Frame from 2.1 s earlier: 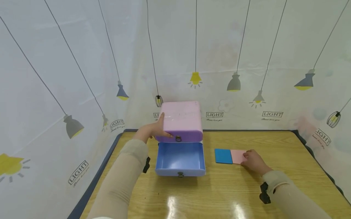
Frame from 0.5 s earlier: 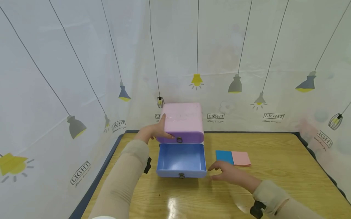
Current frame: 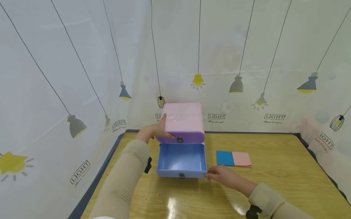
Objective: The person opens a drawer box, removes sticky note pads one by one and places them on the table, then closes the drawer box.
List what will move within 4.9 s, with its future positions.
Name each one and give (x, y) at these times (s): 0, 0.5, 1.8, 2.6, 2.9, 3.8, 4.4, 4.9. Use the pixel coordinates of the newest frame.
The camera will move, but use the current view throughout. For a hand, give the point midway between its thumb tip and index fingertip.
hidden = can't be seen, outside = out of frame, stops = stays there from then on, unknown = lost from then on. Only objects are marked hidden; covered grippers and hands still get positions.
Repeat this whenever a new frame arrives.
blue plastic drawer: (182, 163) (182, 159) (182, 149) stops
right hand: (204, 173) (204, 169) (201, 150) (201, 151) (192, 162) (184, 161) (183, 162) (184, 165)

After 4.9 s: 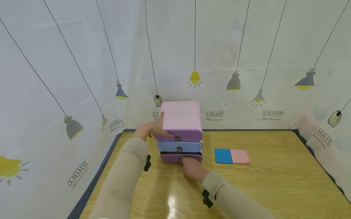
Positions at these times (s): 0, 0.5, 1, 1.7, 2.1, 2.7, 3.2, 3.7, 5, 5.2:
purple plastic drawer: (181, 157) (181, 162) (181, 166) (180, 170) stops
right hand: (183, 163) (185, 169) (185, 175) (184, 181) (180, 183) (180, 166) (185, 161) (184, 161) (191, 166) (191, 166)

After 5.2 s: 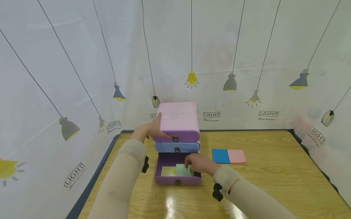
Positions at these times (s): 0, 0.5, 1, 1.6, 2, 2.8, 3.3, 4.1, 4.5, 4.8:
green sticky note pad: (185, 170) (187, 168) (198, 166) (217, 167) (231, 170) (254, 167) (258, 166) (255, 161) (253, 157) (252, 156)
right hand: (189, 166) (188, 161) (199, 159) (218, 163) (233, 166) (253, 164) (254, 163) (251, 161) (250, 157) (248, 157)

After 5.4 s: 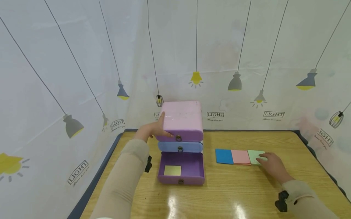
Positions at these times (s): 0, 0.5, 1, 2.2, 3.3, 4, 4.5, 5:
yellow sticky note pad: (173, 170) (173, 170) (173, 170) (173, 170) (173, 170) (171, 170) (174, 167) (183, 165)
right hand: (253, 155) (239, 150) (219, 152) (184, 159) (178, 161) (176, 165) (178, 163) (186, 157)

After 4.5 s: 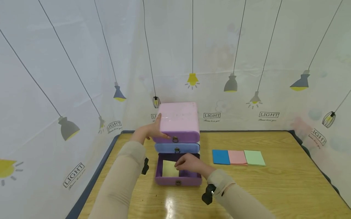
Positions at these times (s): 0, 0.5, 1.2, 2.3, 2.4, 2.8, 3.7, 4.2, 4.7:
yellow sticky note pad: (171, 168) (180, 166) (198, 166) (236, 177) (240, 177) (252, 179) (279, 176) (279, 168) (275, 162)
right hand: (176, 164) (183, 158) (200, 158) (236, 168) (240, 169) (251, 173) (274, 173) (275, 168) (271, 162)

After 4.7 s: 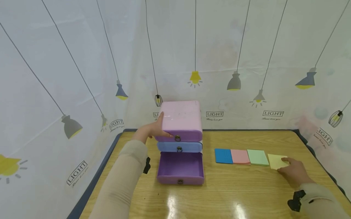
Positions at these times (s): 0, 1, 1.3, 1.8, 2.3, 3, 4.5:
yellow sticky note pad: (279, 162) (274, 158) (269, 156) hidden hidden (273, 159) (277, 161)
right hand: (275, 161) (267, 158) (260, 156) (255, 156) (256, 157) (267, 157) (218, 165)

